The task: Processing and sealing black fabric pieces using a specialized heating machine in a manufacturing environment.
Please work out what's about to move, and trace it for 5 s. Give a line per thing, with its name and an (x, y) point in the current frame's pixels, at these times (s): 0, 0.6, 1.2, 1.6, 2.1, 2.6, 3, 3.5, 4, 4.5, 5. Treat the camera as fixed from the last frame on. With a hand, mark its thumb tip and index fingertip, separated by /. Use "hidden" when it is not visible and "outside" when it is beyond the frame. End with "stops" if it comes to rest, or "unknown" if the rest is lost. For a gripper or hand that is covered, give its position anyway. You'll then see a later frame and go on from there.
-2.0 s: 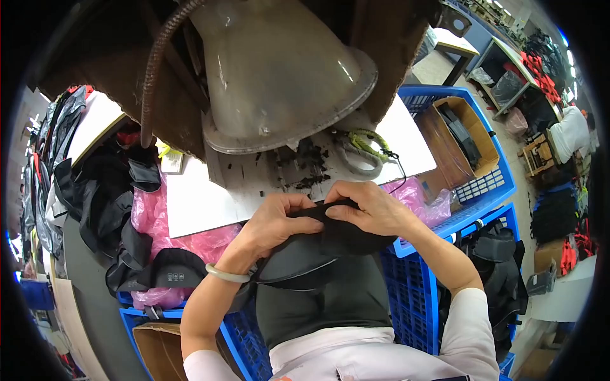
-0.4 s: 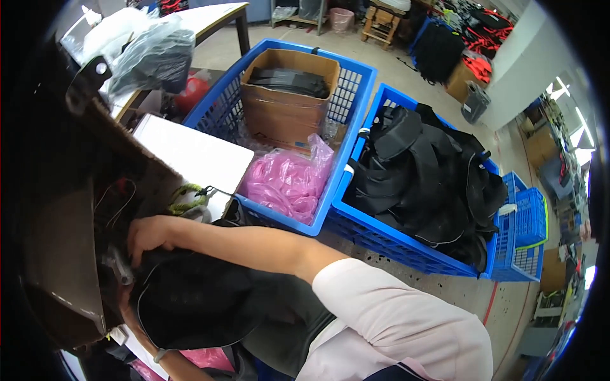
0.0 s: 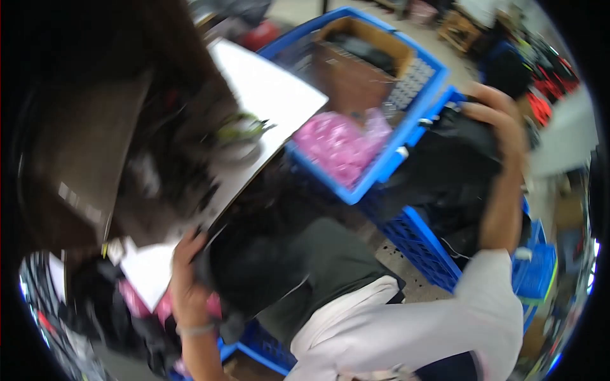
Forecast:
black fabric piece: (250, 267) (437, 120) (350, 254) (297, 245) (236, 220) (213, 206) (221, 207) (484, 176) hidden hidden hidden
black fabric piece: hidden hidden (314, 301) (248, 298) (202, 268) (196, 257) (195, 249) (253, 231) (386, 151) (366, 247) (280, 237)
black fabric piece: hidden hidden hidden hidden hidden hidden hidden hidden hidden (324, 301) (249, 282)
left hand: (200, 238)/(202, 227) (386, 244)/(380, 212) (320, 243)/(320, 240) (248, 252)/(246, 245) (197, 227)/(197, 216) (175, 209)/(168, 190) (165, 195)/(159, 184) (213, 196)/(226, 191) (356, 261)/(351, 252) (332, 254)/(327, 244) (239, 240)/(239, 237)
right hand: (466, 117)/(457, 97) (468, 78)/(459, 67) (328, 235)/(325, 220) (258, 238)/(255, 221) (207, 213)/(207, 207) (178, 182)/(168, 176) (176, 173)/(172, 171) (485, 158)/(481, 134) (414, 102)/(406, 93) (339, 239)/(339, 228) (240, 223)/(243, 217)

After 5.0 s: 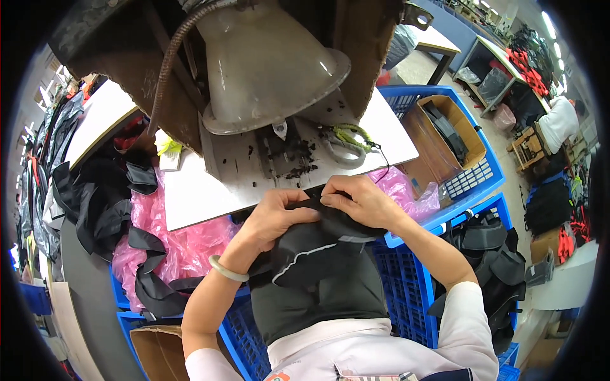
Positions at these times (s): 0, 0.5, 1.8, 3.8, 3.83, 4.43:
black fabric piece: (351, 229) (336, 195) (330, 191) hidden hidden hidden
black fabric piece: (300, 252) (274, 210) (275, 201) (348, 223) (344, 221) (326, 188)
black fabric piece: hidden hidden hidden (284, 251) (286, 249) (269, 212)
left hand: (317, 214)/(315, 213) (287, 172)/(290, 162) (268, 144)/(270, 136) (308, 217)/(306, 212) (307, 216)/(305, 211) (285, 167)/(285, 155)
right hand: (328, 201)/(329, 199) (308, 168)/(302, 165) (300, 138)/(293, 134) (324, 205)/(325, 199) (321, 201)/(322, 193) (300, 163)/(299, 162)

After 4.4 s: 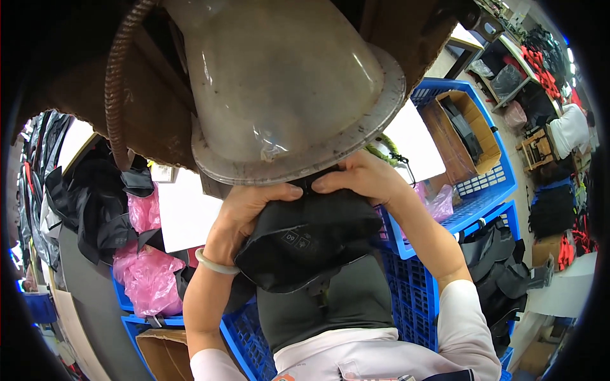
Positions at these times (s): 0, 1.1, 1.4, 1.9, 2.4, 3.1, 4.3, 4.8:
black fabric piece: (348, 217) (353, 204) (441, 239) hidden hidden hidden hidden hidden
black fabric piece: (281, 246) (280, 229) (309, 272) (441, 185) (399, 288) (387, 275) (349, 253) (337, 243)
left hand: (300, 193)/(298, 174) (273, 160)/(271, 154) (284, 197)/(286, 206) (403, 248)/(397, 219) (466, 259)/(467, 247) (351, 239)/(350, 233) (286, 178)/(282, 160) (277, 165)/(276, 153)
right hand: (318, 188)/(315, 183) (332, 150)/(322, 142) (492, 228)/(487, 212) (435, 242)/(450, 207) unknown

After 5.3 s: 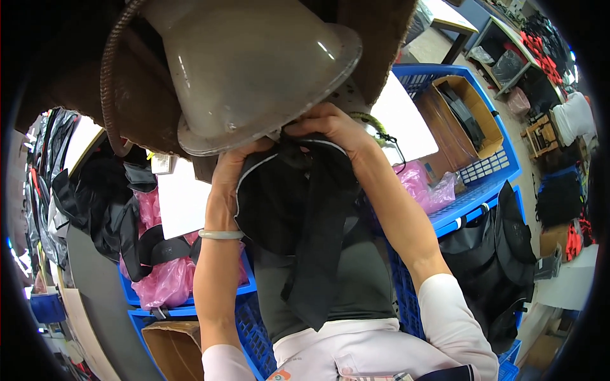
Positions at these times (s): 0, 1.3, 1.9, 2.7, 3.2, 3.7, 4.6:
black fabric piece: (272, 200) hidden (370, 256) (364, 280) (339, 238) (318, 220) (312, 207)
black fabric piece: hidden hidden hidden (311, 306) (280, 233) (268, 219) (250, 201)
left hand: (271, 144)/(270, 126) (490, 262)/(491, 246) (372, 224)/(369, 217) (334, 274)/(330, 253) (299, 194)/(300, 183) (266, 169)/(260, 148) (245, 164)/(246, 149)
right hand: (294, 131)/(286, 129) (481, 255)/(473, 233) (386, 256)/(382, 247) (356, 260)/(357, 242) (322, 182)/(315, 179) (303, 148)/(291, 140) (280, 139)/(275, 132)

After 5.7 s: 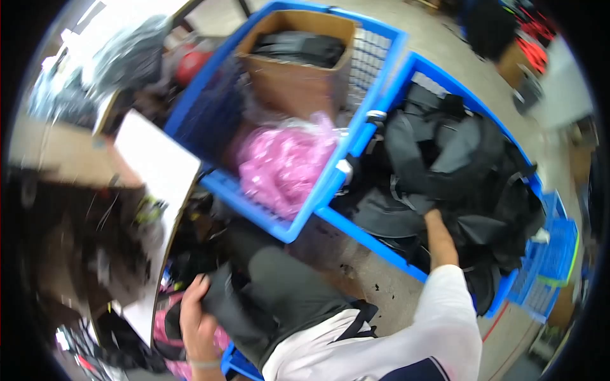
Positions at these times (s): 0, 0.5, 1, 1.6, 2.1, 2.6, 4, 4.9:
black fabric piece: (238, 310) (241, 234) (284, 262) (187, 328) (216, 277) (211, 323) (142, 287) (195, 260)
black fabric piece: hidden hidden hidden (209, 355) (203, 346) (202, 347) (153, 308) (169, 317)
left hand: (208, 279)/(209, 270) (209, 254)/(209, 232) (285, 248)/(288, 246) (185, 323)/(193, 323) (194, 330)/(191, 325) (192, 321)/(194, 324) (129, 277)/(125, 263) (134, 308)/(132, 297)
right hand: (419, 193)/(421, 184) (267, 250)/(270, 205) (252, 225)/(175, 118) (200, 329)/(169, 317) (209, 315)/(202, 312) (200, 318)/(191, 309) (120, 268)/(116, 259) (169, 242)/(175, 221)

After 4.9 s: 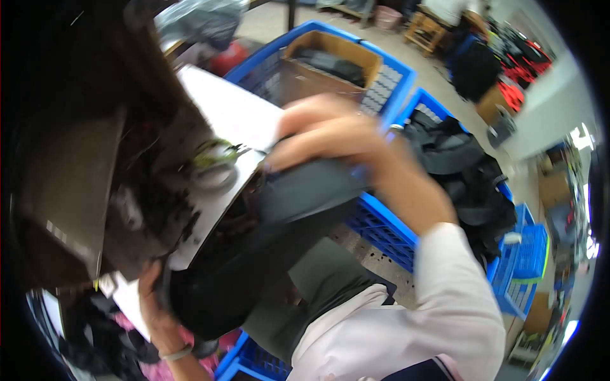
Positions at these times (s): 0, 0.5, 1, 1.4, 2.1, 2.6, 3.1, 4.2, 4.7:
black fabric piece: (210, 291) (328, 192) (436, 243) (329, 270) (239, 263) (209, 252) (220, 247) hidden hidden
black fabric piece: hidden hidden (338, 263) (305, 306) (202, 290) (191, 277) (180, 268) (332, 141) (387, 281)
left hand: (157, 278)/(155, 264) (292, 214)/(284, 200) (322, 214)/(324, 204) (288, 281)/(281, 271) (189, 254)/(187, 244) (164, 235)/(154, 217) (138, 225)/(135, 207) (315, 255)/(293, 233) (403, 265)/(407, 252)
right hand: (287, 170)/(282, 158) (351, 206)/(345, 164) (430, 214)/(415, 220) (291, 270)/(282, 256) (195, 237)/(193, 232) (164, 212)/(156, 204) (158, 200)/(157, 197) (381, 163)/(372, 143) (400, 219)/(385, 193)

